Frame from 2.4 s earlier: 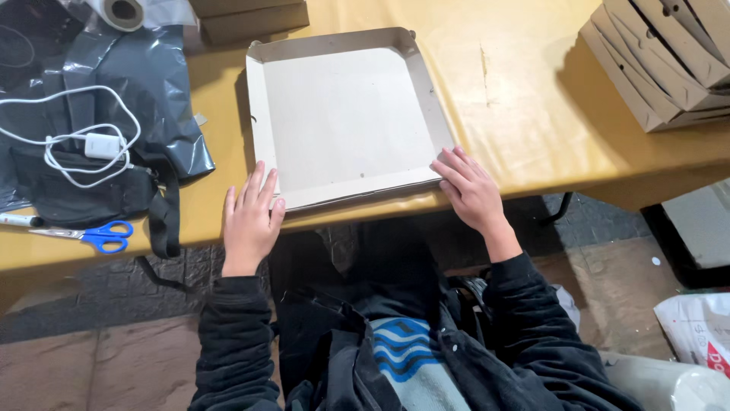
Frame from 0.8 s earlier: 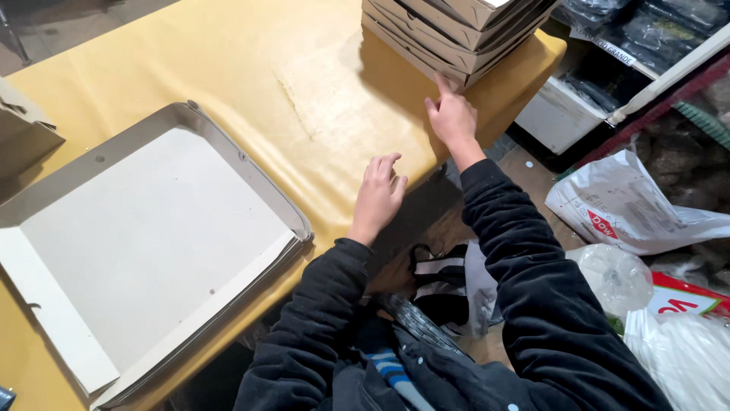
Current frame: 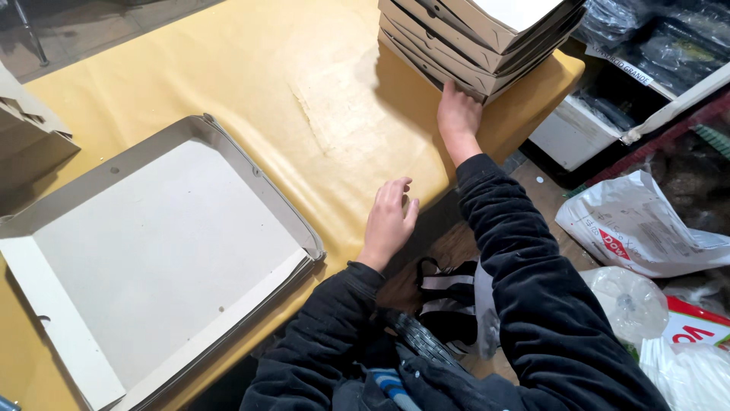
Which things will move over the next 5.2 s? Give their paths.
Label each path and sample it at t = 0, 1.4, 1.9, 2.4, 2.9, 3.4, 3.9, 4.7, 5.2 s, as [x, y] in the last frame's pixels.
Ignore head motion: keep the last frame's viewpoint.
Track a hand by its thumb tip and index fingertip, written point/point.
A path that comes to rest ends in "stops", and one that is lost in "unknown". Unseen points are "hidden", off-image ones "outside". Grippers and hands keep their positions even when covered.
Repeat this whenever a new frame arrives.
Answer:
stack of cardboard box trays: [479, 48] [423, 123] [422, 131] [427, 121] [428, 133] stops
cardboard pizza box tray: [496, 14] [433, 66] [432, 72] [435, 60] [434, 60] [447, 41] [428, 54] [317, 234] [85, 319]
left hand: [416, 203]/[411, 182] [414, 219]/[413, 202] [460, 159]/[449, 150] [456, 146]/[448, 155] [457, 135]/[445, 142] [473, 107]/[481, 100] [465, 109]/[446, 91] [225, 307]/[191, 314] [121, 390]/outside
right hand: [449, 97]/[452, 91] [394, 198]/[397, 203] [413, 223]/[407, 236] [393, 225]/[404, 234] [392, 225]/[403, 235] [399, 230]/[408, 242] [388, 241]/[383, 229] [338, 253]/[330, 243] [321, 225]/[330, 192]

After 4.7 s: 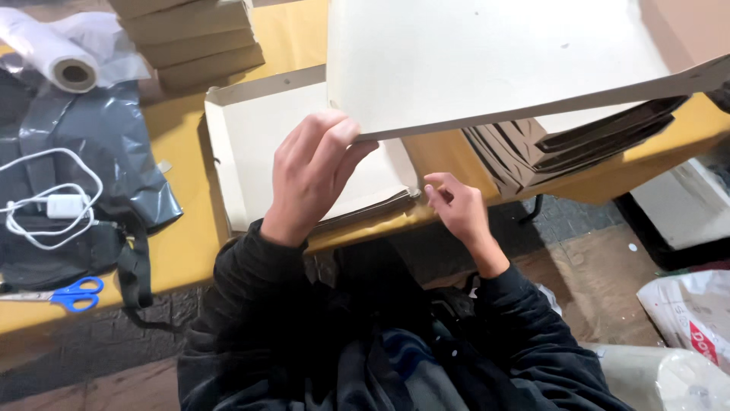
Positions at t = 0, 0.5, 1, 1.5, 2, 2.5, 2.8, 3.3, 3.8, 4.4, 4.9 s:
cardboard pizza box tray: [502, 51] [327, 88] [306, 141] [309, 146] [305, 148] [305, 145] [303, 149] [304, 148] [303, 148] [297, 149] [297, 150]
left hand: [376, 139]/[360, 127] [265, 195]/[244, 195] [260, 222]/[245, 221] [256, 232]/[244, 232] [265, 230]/[256, 232] [347, 209]/[344, 193] [392, 189]/[392, 170] [389, 182]/[393, 170] [375, 186]/[375, 171] [225, 217]/[243, 213] [238, 214]/[249, 218]
right hand: [428, 190]/[425, 180] [426, 157]/[444, 132] [412, 177]/[421, 138] [407, 186]/[409, 152] [415, 181]/[403, 156] [405, 178]/[406, 156] [402, 179]/[405, 158] [394, 181]/[400, 161] [405, 175]/[407, 158] [314, 215]/[306, 200] [273, 232]/[264, 223]

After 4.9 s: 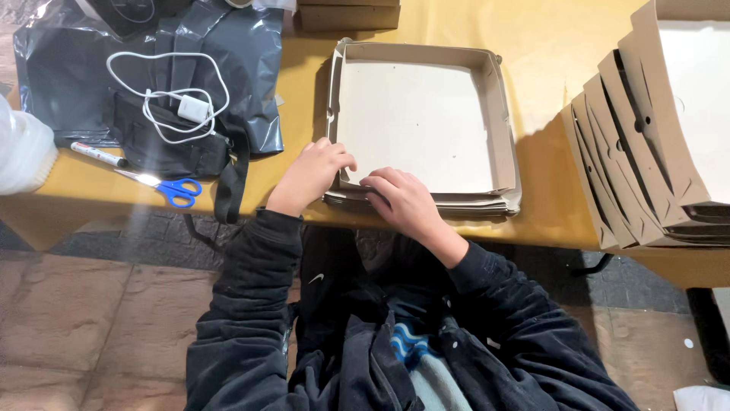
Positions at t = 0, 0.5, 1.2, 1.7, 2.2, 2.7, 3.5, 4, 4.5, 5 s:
cardboard pizza box tray: [420, 123] [420, 123] [410, 141] [411, 141] [416, 141] [417, 126] [420, 126] [421, 128] [415, 145] [421, 143]
left hand: [338, 165]/[347, 173] [353, 164]/[349, 164] [335, 156]/[326, 155] [323, 154]/[309, 156] [328, 173]/[310, 180] [321, 173]/[342, 171] [343, 171]/[349, 174] [358, 169]/[355, 168] [339, 148]/[331, 153] [326, 153]/[312, 156]
right hand: [370, 194]/[365, 183] [380, 190]/[368, 186] [405, 222]/[394, 223] [467, 214]/[465, 218] [514, 196]/[507, 195] [509, 165]/[503, 160] [376, 203]/[370, 186] [385, 198]/[378, 195] [419, 226]/[409, 229] [483, 212]/[482, 213]

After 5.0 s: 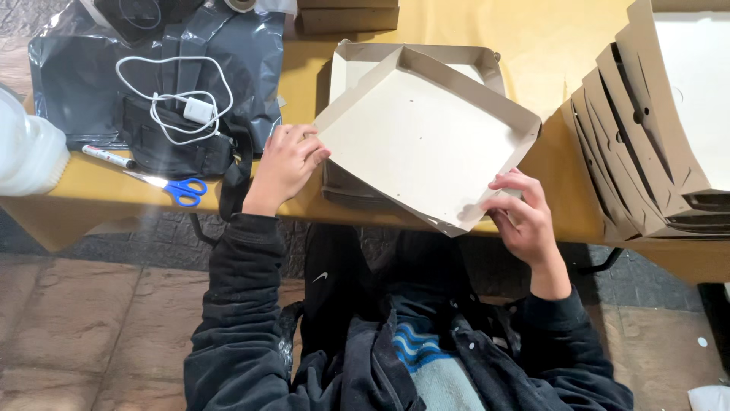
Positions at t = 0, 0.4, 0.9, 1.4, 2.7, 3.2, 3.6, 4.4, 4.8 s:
cardboard pizza box tray: [422, 139] [418, 136] [420, 133] [421, 135] [425, 150] [439, 144] [451, 140] [425, 125] [423, 126]
left hand: [329, 151]/[316, 155] [330, 172]/[320, 183] [339, 183]/[346, 188] [345, 187]/[351, 191] [346, 150]/[337, 147] [366, 190]/[353, 181] [368, 172]/[364, 163] [346, 173]/[341, 158] [362, 184]/[341, 154]
right hand: [485, 205]/[484, 206] [524, 179]/[517, 180] [520, 164]/[513, 162] [436, 216]/[432, 201] [448, 230]/[435, 232] [503, 202]/[498, 204] [525, 201]/[518, 199] [525, 151]/[521, 144] [513, 147]/[510, 140]

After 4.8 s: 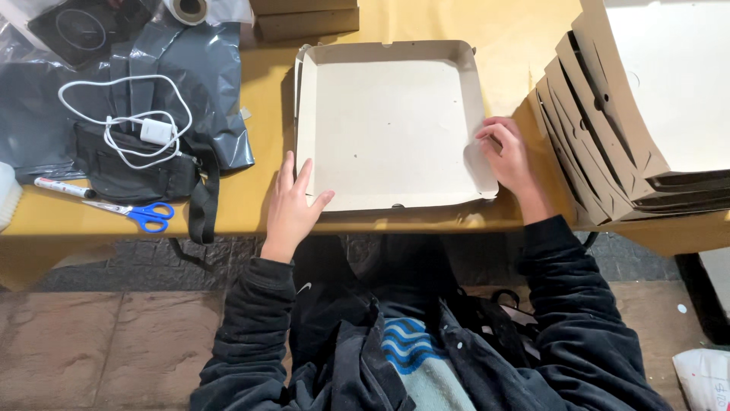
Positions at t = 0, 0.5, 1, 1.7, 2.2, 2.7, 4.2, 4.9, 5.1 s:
cardboard pizza box tray: [667, 82] [667, 82] [667, 82] [667, 82] [667, 82] [667, 82] [667, 82] [723, 78] outside
left hand: [333, 192]/[309, 163] [360, 184]/[332, 155] [358, 194]/[329, 161] [361, 201]/[327, 159] [361, 198]/[329, 158] [355, 197]/[329, 156] [608, 138]/[583, 121] [627, 120]/[601, 99] [615, 109]/[600, 83]
right hand: [481, 141]/[478, 135] [448, 167]/[451, 145] [433, 186]/[442, 159] [432, 196]/[440, 162] [435, 191]/[441, 159] [438, 185]/[442, 155] [685, 213]/[700, 198] [676, 204]/[709, 181] [677, 203]/[715, 185]

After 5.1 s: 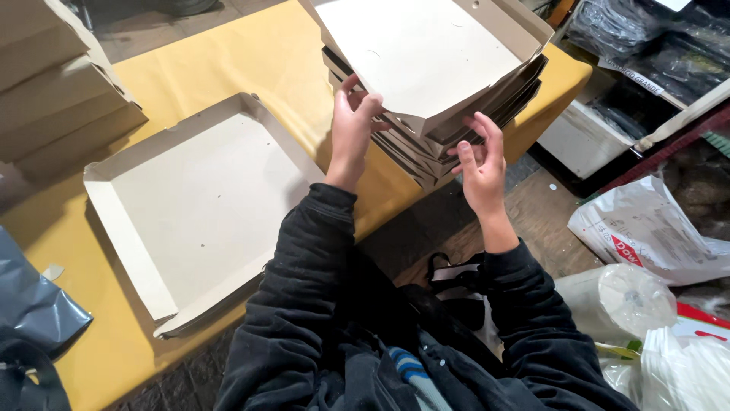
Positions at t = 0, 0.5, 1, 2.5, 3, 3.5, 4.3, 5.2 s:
cardboard pizza box tray: [424, 40] [386, 64] [271, 137] [211, 209] [211, 207] [211, 208] [214, 206] [204, 210]
left hand: [375, 96]/[361, 78] [291, 144]/[285, 109] [153, 247]/[150, 194] [149, 272]/[141, 264] [305, 225]/[301, 220] [320, 215]/[316, 210] [305, 224]/[302, 217] [204, 285]/[203, 281]
right hand: [462, 142]/[477, 116] [479, 135]/[501, 111] [442, 149]/[441, 115] [329, 206]/[323, 191] [336, 212]/[331, 208] [334, 213]/[329, 212] [335, 208]/[330, 204] [255, 271]/[246, 265]

